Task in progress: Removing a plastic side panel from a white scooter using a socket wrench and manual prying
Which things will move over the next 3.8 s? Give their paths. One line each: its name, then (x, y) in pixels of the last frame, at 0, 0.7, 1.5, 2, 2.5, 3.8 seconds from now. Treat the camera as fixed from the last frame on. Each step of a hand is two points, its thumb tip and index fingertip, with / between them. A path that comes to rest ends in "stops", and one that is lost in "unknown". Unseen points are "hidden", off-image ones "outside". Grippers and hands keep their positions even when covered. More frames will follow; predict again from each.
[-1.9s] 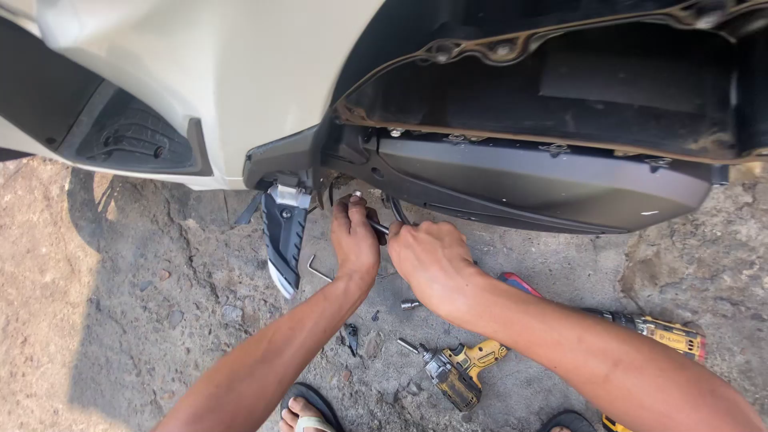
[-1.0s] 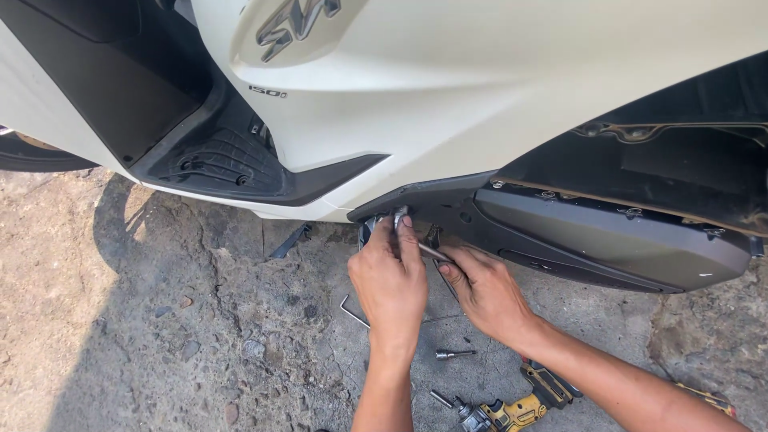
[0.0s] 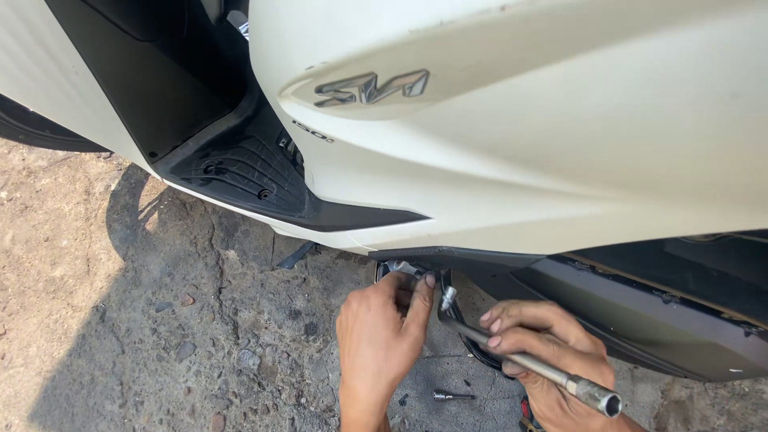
L-shaped metal socket wrench: (528, 362) (422, 307) (409, 388) (419, 374) (416, 370) (411, 370)
left hand: (427, 282)/(412, 309) (428, 302)/(414, 290) (440, 283)/(435, 286) (442, 289)/(433, 287) (441, 294)/(440, 300) (441, 302)/(424, 276)
right hand: (510, 360)/(492, 345) (411, 361)/(403, 352) outside/(378, 372) (416, 369)/(394, 343) (408, 366)/(393, 345) (402, 362)/(402, 343)

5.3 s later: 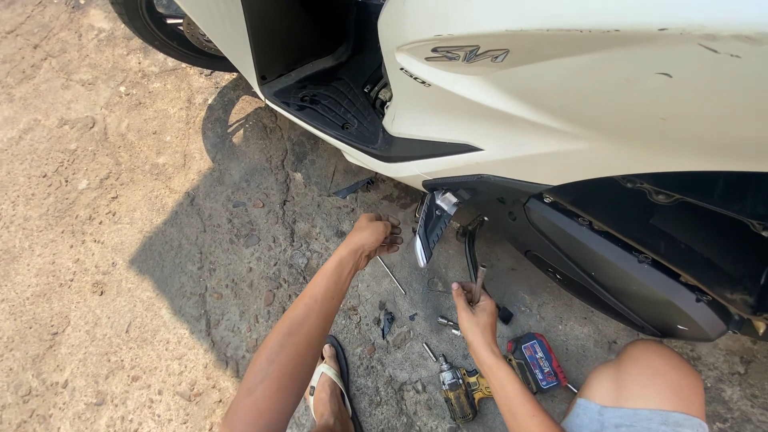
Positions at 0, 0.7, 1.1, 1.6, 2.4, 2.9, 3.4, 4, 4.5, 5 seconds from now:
L-shaped metal socket wrench: (478, 286) (413, 362) (409, 363) (415, 380) stops
thin metal pick with white string: hidden hidden hidden hidden (541, 199) hidden hidden (579, 215) (580, 229) (601, 229)
black plastic side panel: (492, 193) (492, 193) (492, 193) (492, 193) (521, 181) (538, 200) (549, 209) (543, 208) (540, 208) (557, 203)
left hand: (389, 231)/(398, 222) (347, 160)/(346, 158) (337, 139)/(333, 137) (320, 163)/(305, 157) (544, 198)/(517, 189) (531, 206)/(520, 182) (540, 208)/(545, 189) (543, 213)/(535, 186) (533, 208)/(524, 190) (549, 211)/(543, 175)
right hand: (454, 287)/(451, 292) (418, 388)/(419, 362) (414, 388)/(415, 371) (435, 287)/(452, 283) (554, 211)/(543, 201) (570, 207)/(555, 191) (571, 207)/(564, 187) (562, 212)/(547, 193) (570, 215)/(551, 196) (631, 189)/(574, 192)

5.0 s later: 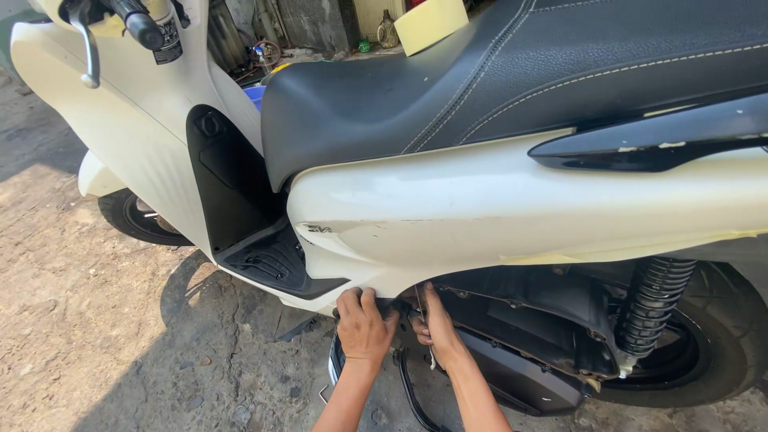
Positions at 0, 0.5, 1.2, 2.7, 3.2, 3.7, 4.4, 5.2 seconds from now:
black plastic side panel: (390, 306) (378, 320) (360, 309) (323, 315) (343, 322) stops
left hand: (390, 312)/(370, 289) (380, 320)/(360, 304) (363, 299)/(345, 307) (330, 319)/(334, 312) (361, 304)/(326, 319) stops
right hand: (429, 286)/(404, 294) (395, 320)/(385, 318) (378, 303)/(368, 298) (348, 317)/(338, 314) (361, 314)/(355, 322) (360, 311)/(352, 319) (368, 317)/(357, 318) (368, 318)/(356, 310)

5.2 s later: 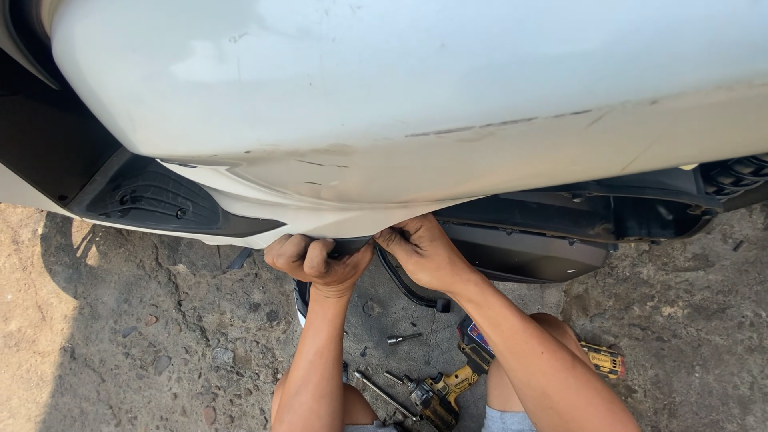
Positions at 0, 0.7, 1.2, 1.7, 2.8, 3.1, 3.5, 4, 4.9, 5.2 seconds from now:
black plastic side panel: (349, 246) (350, 244) (353, 244) (353, 243) (354, 243) (353, 245) (353, 248) (359, 242) (377, 241) (383, 240)
left hand: (365, 217)/(327, 248) (366, 218)/(325, 249) (372, 218)/(330, 248) (371, 219)/(328, 249) (371, 221)/(330, 252) (368, 223)/(329, 253) (374, 227)/(331, 252) (378, 222)/(334, 249) (364, 225)/(346, 248) (361, 229)/(351, 245)
right hand: (380, 231)/(360, 222) (388, 228)/(375, 228) (387, 235)/(374, 240) (385, 233)/(368, 229) (385, 231)/(369, 223) (383, 234)/(370, 233) (388, 235)/(369, 227) (391, 230)/(371, 221) (401, 239)/(395, 235) (408, 233)/(405, 224)

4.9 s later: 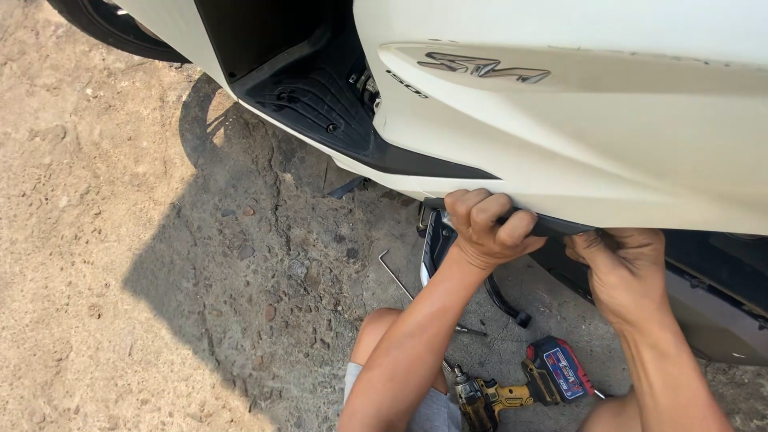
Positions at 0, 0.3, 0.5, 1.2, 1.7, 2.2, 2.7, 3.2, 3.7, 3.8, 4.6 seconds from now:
thin metal pick with white string: hidden hidden hidden hidden hidden hidden (602, 276) hidden hidden hidden (524, 265)
black plastic side panel: (552, 224) (552, 225) (555, 225) (557, 230) (563, 227) (540, 217) (556, 207) (550, 208) (501, 213) (494, 210) (490, 206)
left hand: (545, 202)/(525, 218) (540, 206)/(527, 218) (537, 205)/(529, 218) (546, 213)/(531, 220) (550, 210)/(536, 220) (568, 202)/(521, 209) (551, 175)/(553, 197) (586, 201)/(524, 193) (506, 208)/(470, 201) (506, 207)/(466, 200) (488, 220)/(457, 195)
right hand: (574, 232)/(573, 225) (577, 229)/(575, 219) (584, 233)/(583, 222) (593, 218)/(590, 203) (601, 214)/(599, 206) (578, 214)/(557, 202) (594, 200)/(593, 201) (585, 224)/(550, 187) (534, 202)/(564, 241) (527, 203)/(553, 235) (550, 178)/(523, 171)

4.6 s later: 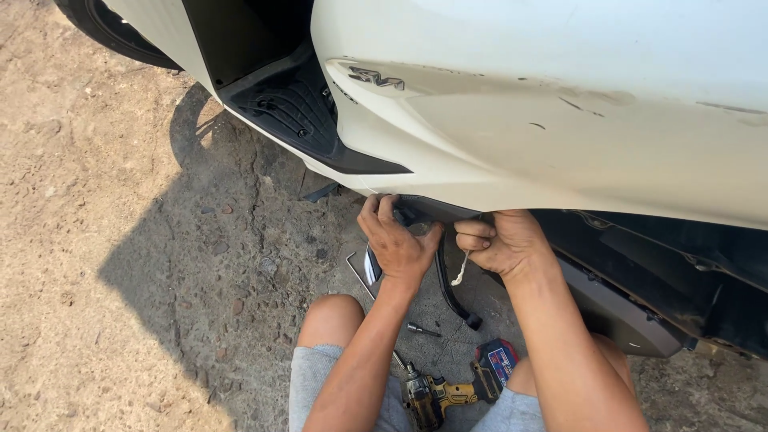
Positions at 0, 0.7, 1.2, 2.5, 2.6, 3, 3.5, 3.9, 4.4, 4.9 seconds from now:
thin metal pick with white string: (462, 266) (432, 266) (426, 266) (436, 269) (428, 265) (447, 274) (430, 276) (444, 274) stops
black plastic side panel: (432, 210) (426, 209) (427, 212) (422, 212) (423, 212) (430, 221) stops
right hand: (486, 188)/(466, 181) (480, 190)/(466, 188) (491, 198)/(465, 194) (477, 188)/(462, 193) (480, 192)/(465, 198) (486, 193)/(472, 201) (488, 199)/(469, 212) stops

